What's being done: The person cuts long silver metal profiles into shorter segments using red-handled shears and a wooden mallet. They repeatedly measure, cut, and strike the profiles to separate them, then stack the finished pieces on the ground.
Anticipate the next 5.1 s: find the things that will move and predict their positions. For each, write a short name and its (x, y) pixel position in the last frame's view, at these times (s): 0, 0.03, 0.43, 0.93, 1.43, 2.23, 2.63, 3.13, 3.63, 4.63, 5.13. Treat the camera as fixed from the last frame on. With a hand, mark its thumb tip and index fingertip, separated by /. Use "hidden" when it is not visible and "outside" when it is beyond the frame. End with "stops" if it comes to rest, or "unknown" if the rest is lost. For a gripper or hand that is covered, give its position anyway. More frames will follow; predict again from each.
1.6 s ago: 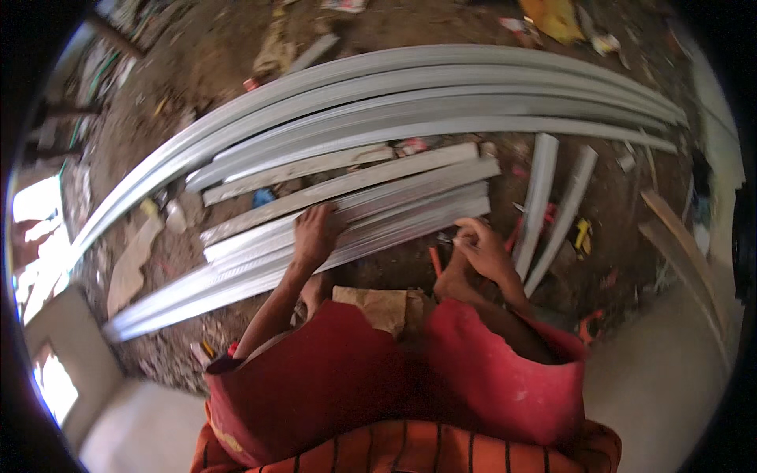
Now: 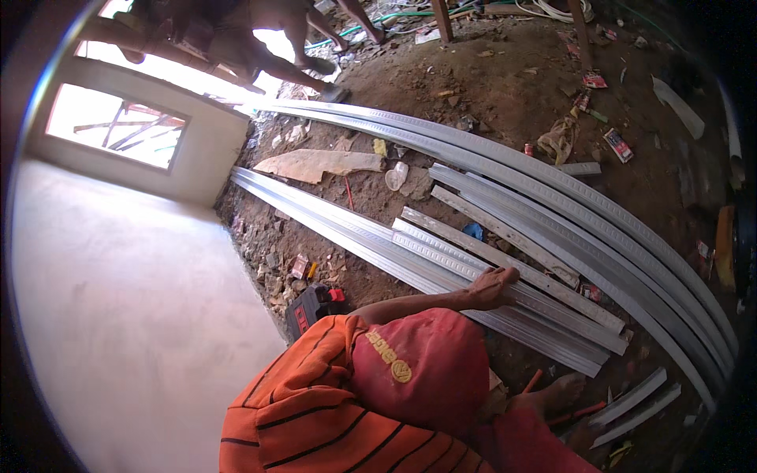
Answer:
short silver metal profile: (628, 400) (628, 399) (631, 413) (628, 415) (611, 421) (623, 409) (619, 401) (638, 347) (631, 351) (624, 366) (632, 364)
short silver metal profile: (639, 416) (639, 416) (639, 416) (639, 416) (639, 416) (639, 416) (639, 416) (621, 433) (624, 448) (654, 464) (654, 464)
medium-length silver metal profile: (515, 292) (517, 293) (515, 293) (515, 291) (525, 294) (532, 278) (578, 288) stops
red-handled shears: (605, 403) (605, 403) (605, 403) (605, 403) (605, 403) (605, 403) (605, 403) (605, 403) (605, 403) outside (597, 407)
left hand: (513, 302)/(518, 281) (513, 302)/(519, 282) (514, 300)/(517, 279) (512, 303)/(515, 282) (509, 298)/(511, 276) (497, 273)/(511, 264) (557, 297)/(603, 292) (590, 317)/(607, 298) (585, 323)/(599, 304) (583, 339)/(600, 323) (589, 348)/(623, 334)
right hand: (592, 395)/(607, 401) (593, 394)/(607, 400) (593, 398)/(607, 405) (591, 412)/(604, 419) (589, 424)/(596, 437) (595, 417)/(614, 425) (599, 403)/(623, 389) (585, 438)/(605, 449) (588, 437)/(615, 450) outside (598, 419)/(601, 415)

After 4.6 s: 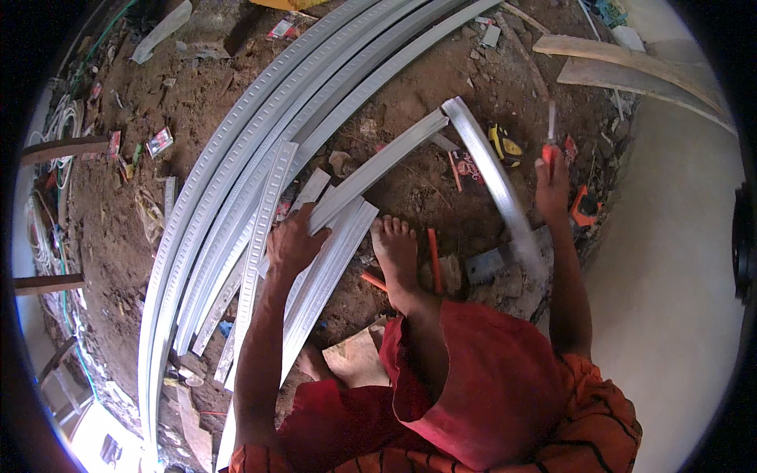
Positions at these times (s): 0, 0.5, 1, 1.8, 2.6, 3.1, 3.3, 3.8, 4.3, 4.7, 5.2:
short silver metal profile: (361, 180) (350, 180) (341, 188) (355, 175) (376, 151) (377, 150) (381, 149) (380, 147) (372, 151) (369, 151) (384, 142)
red-handled shears: (550, 148) (417, 206) (414, 227) (463, 166) (455, 92) (454, 40) (440, 60) (442, 42) (445, 23) (445, 30) (468, 56)
left hand: (326, 232)/(311, 207) (335, 226)/(320, 183) (416, 247)/(413, 213) (371, 202)/(345, 159) (382, 171)/(356, 160) (381, 174)/(357, 162) (383, 169)/(360, 156) (381, 171)/(357, 157) (380, 171)/(352, 160) (374, 166)/(348, 151) (384, 168)/(360, 141)
right hand: (537, 159)/(551, 145) (429, 213)/(427, 202) (411, 244)/(395, 198) (493, 131)/(477, 138) (487, 48)/(476, 56) outside/(482, 9) (471, 11)/(463, 24) (449, 13)/(438, 25) outside outside/(467, 3) (509, 14)/(495, 32)

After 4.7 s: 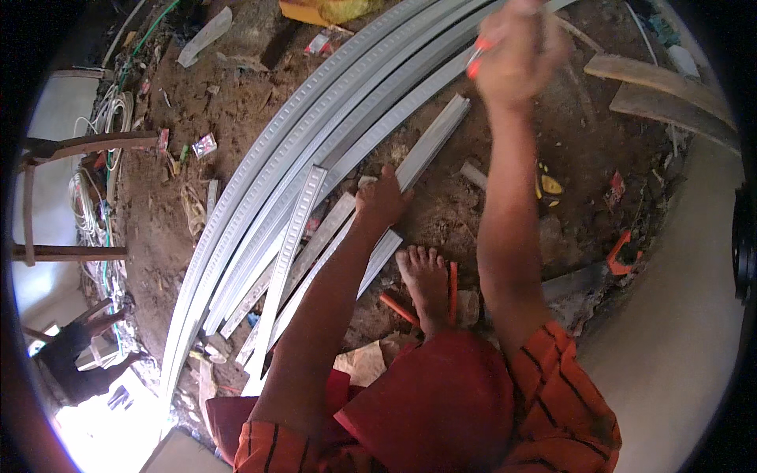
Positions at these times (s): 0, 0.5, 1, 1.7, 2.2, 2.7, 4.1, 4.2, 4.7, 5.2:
short silver metal profile: (406, 176) (420, 170) (416, 173) (419, 171) (413, 170) (434, 146) (421, 148) (423, 147) (428, 149) (445, 111)
red-handled shears: (475, 61) (505, 92) (503, 96) (563, 41) (537, 64) (511, 86) (481, 65) (515, 16) (473, 109) (510, 55)
left hand: (411, 190)/(386, 173) (419, 196)/(399, 164) (405, 194)/(396, 177) (405, 187)/(400, 173) (397, 187)/(395, 171) (432, 167)/(417, 146) (421, 170)/(401, 149) (426, 175)/(404, 143) (424, 172)/(409, 150) (445, 136)/(425, 109)
right hand: (511, 9)/(496, 30) (547, 45)/(533, 66) (540, 52)/(522, 61) (616, 11)/(591, 14) (514, 42)/(513, 53) (555, 46)/(540, 60) (515, 11)/(502, 25) outside (476, 52)/(477, 56) (468, 23)/(493, 49)

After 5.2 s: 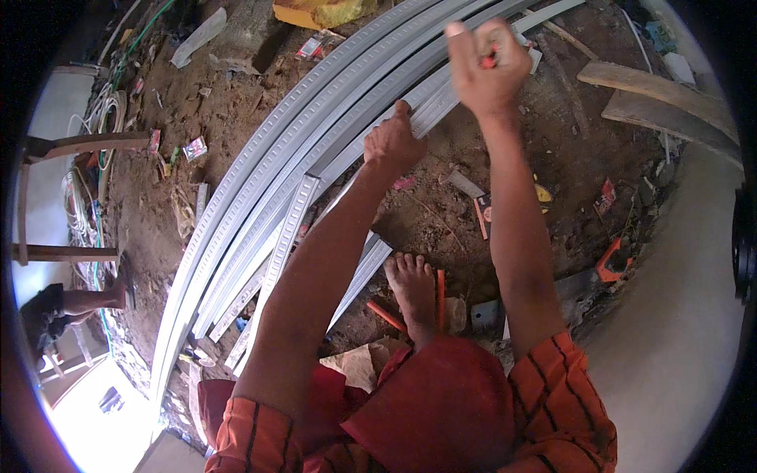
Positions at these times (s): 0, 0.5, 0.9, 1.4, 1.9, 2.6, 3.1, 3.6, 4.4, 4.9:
short silver metal profile: (426, 118) (419, 165) (409, 132) (405, 175) (404, 181) (406, 186) (409, 174) (337, 98) (404, 172) (393, 189)
red-handled shears: (487, 61) (372, 118) (321, 190) (536, 39) (518, 127) (498, 192) (507, 190) (461, 201) (497, 161) (481, 126)
left hand: (426, 143)/(406, 116) (421, 184)/(420, 190) (404, 161)/(388, 151) (399, 205)/(385, 197) (405, 203)/(389, 190) (409, 204)/(386, 172) (411, 178)/(393, 164) (404, 217)/(405, 182) (342, 240)/(330, 215) (365, 239)/(350, 210)
right hand: (444, 31)/(470, 56) (378, 87)/(381, 88) (330, 134)/(332, 133) outside/(566, 20) (516, 12)/(531, 38) (483, 174)/(502, 162) (489, 172)/(498, 162) (439, 202)/(459, 170) (467, 163)/(478, 131) (504, 92)/(495, 82)

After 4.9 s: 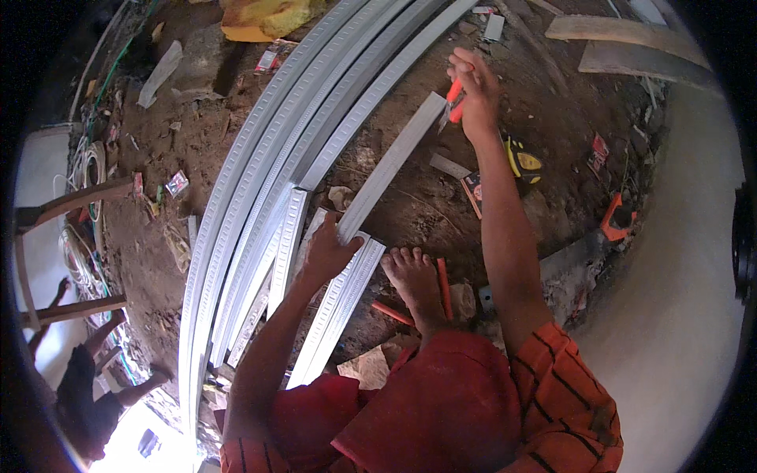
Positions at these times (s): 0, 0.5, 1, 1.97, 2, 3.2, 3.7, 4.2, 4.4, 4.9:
short silver metal profile: (376, 186) (315, 248) (315, 248) (315, 248) (315, 248) (375, 186) (376, 183) (385, 162) stops
red-handled shears: (453, 104) (421, 149) (413, 164) (430, 180) (434, 181) (445, 71) (449, 63) (449, 60) (469, 12) (437, 99)
left hand: (358, 240)/(338, 214) (406, 156)/(405, 168) (401, 146)/(399, 146) (434, 197)/(414, 167) (438, 203)/(415, 168) (369, 215)/(355, 196) (374, 206)/(355, 182) (383, 180)/(363, 150) (382, 190)/(364, 159) (385, 188)/(366, 166)
right hand: (470, 64)/(459, 56) (446, 114)/(403, 95) (411, 139)/(394, 122) (479, 134)/(424, 130) (485, 134)/(429, 131) (448, 37)/(459, 47) (430, 47)/(441, 42) (443, 34)/(454, 33) outside (420, 99)/(431, 85)

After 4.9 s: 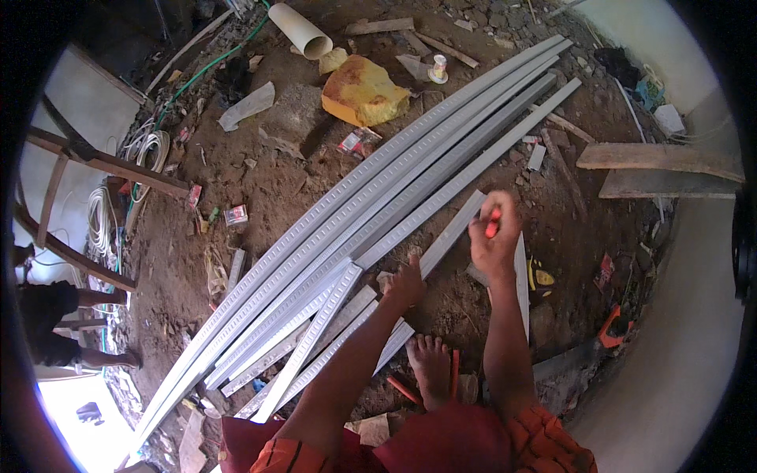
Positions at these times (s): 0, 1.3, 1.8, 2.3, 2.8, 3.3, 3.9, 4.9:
red-handled shears: (490, 222) (483, 316) stops
long orange-handled cutters: (455, 376) (455, 376) (445, 399) (458, 382) (470, 416) (461, 429) hidden (500, 407)
left hand: (423, 283)/(412, 260) (412, 350)/(408, 334) (419, 388)/(423, 379) (411, 339)/(419, 336) (409, 339)/(412, 336) (417, 344)/(418, 341) (419, 343)/(417, 340) (391, 303)/(381, 278)
right hand: (478, 220)/(488, 212) (435, 340)/(437, 329) (425, 345)/(430, 340) (515, 422)/(525, 408) (477, 440)/(499, 420) (476, 432)/(492, 412) (424, 352)/(428, 338) (578, 212)/(589, 194)

